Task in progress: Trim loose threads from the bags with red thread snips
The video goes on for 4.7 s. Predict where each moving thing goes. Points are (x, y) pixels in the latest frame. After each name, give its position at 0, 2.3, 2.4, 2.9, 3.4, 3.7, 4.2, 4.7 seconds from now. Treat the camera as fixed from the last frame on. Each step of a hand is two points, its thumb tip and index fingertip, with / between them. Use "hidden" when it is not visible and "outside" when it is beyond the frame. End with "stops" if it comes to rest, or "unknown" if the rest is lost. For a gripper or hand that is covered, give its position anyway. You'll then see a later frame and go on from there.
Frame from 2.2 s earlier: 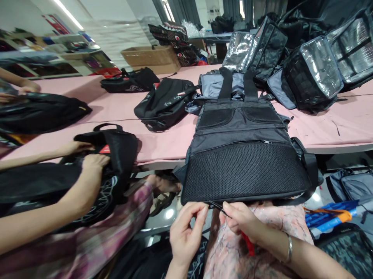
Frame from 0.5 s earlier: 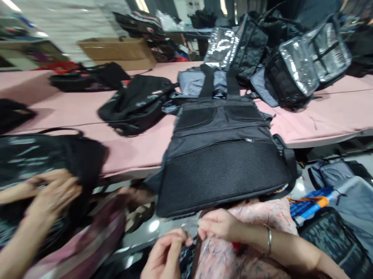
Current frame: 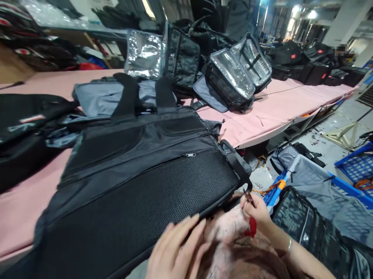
camouflage backpack with black mesh back: (143, 174) (145, 183) (148, 181) (119, 197) (122, 189) (112, 192) (94, 199) (95, 201)
red thread snips: (251, 213) (212, 232) (210, 230) (193, 238) (104, 248) (43, 254) (24, 230) hidden
left hand: (202, 246)/(204, 221) outside outside/(27, 277) outside/(29, 256) (21, 267)/(49, 253) outside/(35, 270) outside outside/(9, 275)
right hand: (243, 204)/(240, 209) (159, 274)/(143, 273) (161, 275)/(142, 274) outside unknown

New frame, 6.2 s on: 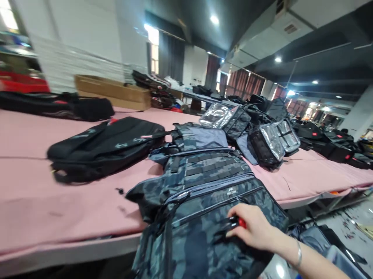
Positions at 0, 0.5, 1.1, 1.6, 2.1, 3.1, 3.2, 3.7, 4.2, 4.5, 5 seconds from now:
camouflage backpack with black mesh back: (210, 208) (211, 201) (222, 211) (220, 210) (222, 211) (226, 209) (227, 209) (223, 212) (224, 212) (229, 209) (223, 209)
red thread snips: (238, 222) (279, 200) (282, 216) (281, 219) (283, 220) (283, 220) (282, 219) (283, 220) (283, 220) (286, 217) (234, 197)
right hand: (232, 228)/(229, 220) (273, 199)/(273, 205) (276, 214)/(273, 217) (275, 216)/(272, 218) (276, 216)/(272, 219) (276, 216)/(273, 220) (276, 217)/(272, 219) (275, 217)/(272, 219) (276, 217)/(272, 218) (281, 213)/(276, 212) (231, 199)/(226, 196)

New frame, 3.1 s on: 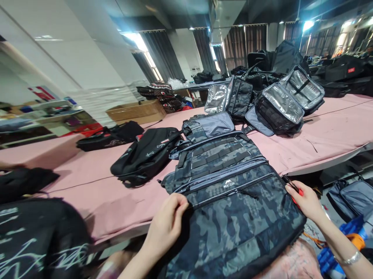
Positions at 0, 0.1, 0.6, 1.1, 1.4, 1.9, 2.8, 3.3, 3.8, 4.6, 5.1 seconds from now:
camouflage backpack with black mesh back: (224, 192) (225, 192) (225, 194) (226, 194) (224, 194) (222, 193) (224, 195) (225, 196) (226, 198) (226, 200) (226, 201)
red thread snips: (297, 189) (296, 188) (297, 189) (297, 189) (299, 187) (231, 179) (224, 181) (225, 182) stops
left hand: (184, 203)/(185, 211) (176, 206)/(177, 215) (194, 209)/(198, 204) (196, 201)/(197, 208) (177, 201)/(181, 208) (202, 206)/(200, 190) (210, 203)/(215, 200) (203, 216)/(202, 224) (199, 212)/(202, 205) (202, 234)/(200, 243) (205, 204)/(203, 208)
right hand: (287, 187)/(285, 190) (287, 187)/(285, 189) (287, 187)/(285, 188) (287, 187)/(285, 188) (291, 184)/(288, 183) (227, 182)/(223, 180) (212, 187)/(220, 190) stops

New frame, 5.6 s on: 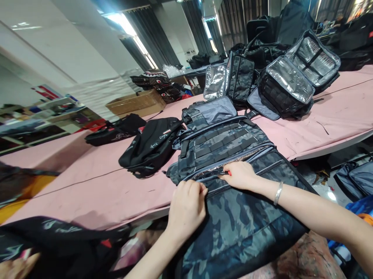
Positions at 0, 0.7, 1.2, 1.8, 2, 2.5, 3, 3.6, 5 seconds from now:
red thread snips: (229, 173) (231, 173) (231, 174) (231, 174) (230, 174) (231, 175) (232, 174) (231, 175) (227, 184)
left hand: (209, 195)/(210, 200) (200, 208)/(201, 204) (206, 198)/(204, 202) (205, 209)/(205, 213) (201, 218)/(203, 224) (207, 197)/(208, 198) (190, 219)/(189, 232) (189, 210)/(195, 205) (198, 203)/(200, 200)
right hand: (219, 176)/(225, 177) (221, 175)/(226, 177) (221, 176)/(226, 177) (221, 176)/(226, 176) (222, 176)/(226, 176) (222, 176)/(226, 176) (222, 175)/(226, 176) (222, 176)/(226, 176) (220, 183)/(214, 183)

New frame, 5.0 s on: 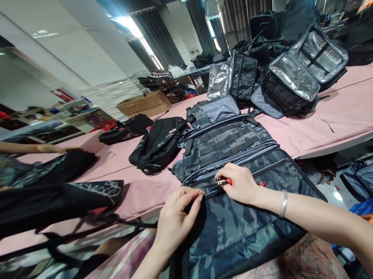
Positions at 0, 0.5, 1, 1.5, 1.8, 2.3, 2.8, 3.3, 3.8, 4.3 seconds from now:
camouflage backpack with black mesh back: (238, 190) (232, 188) (233, 184) (219, 182) (222, 178) (221, 176) (221, 176) (221, 176) stops
red thread snips: (228, 181) (219, 189) (210, 194) (220, 179) (221, 177) (218, 182) (215, 184) (220, 179) stops
left hand: (201, 198)/(203, 196) (179, 195)/(183, 196) (181, 204)/(180, 192) (181, 204)/(179, 193) (184, 204)/(182, 192) (186, 203)/(184, 192) stops
right hand: (222, 180)/(216, 180) (213, 189)/(203, 191) (209, 190)/(201, 193) (200, 172)/(209, 177) (217, 182)/(215, 178) (217, 185)/(220, 184) (212, 186)/(217, 187) (219, 180)/(220, 180) (218, 182)/(221, 181) (218, 182)/(221, 183)

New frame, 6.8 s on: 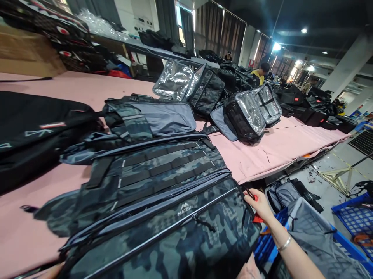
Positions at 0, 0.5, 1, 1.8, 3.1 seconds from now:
camouflage backpack with black mesh back: (163, 213) (163, 214) (166, 231) (173, 228) (181, 228)
red thread snips: (254, 200) (251, 203) (249, 204) (258, 224) (165, 278)
right hand: (244, 196)/(244, 196) (242, 200)/(244, 203) (240, 201)/(240, 202) (250, 215)/(250, 202) outside/(160, 275)

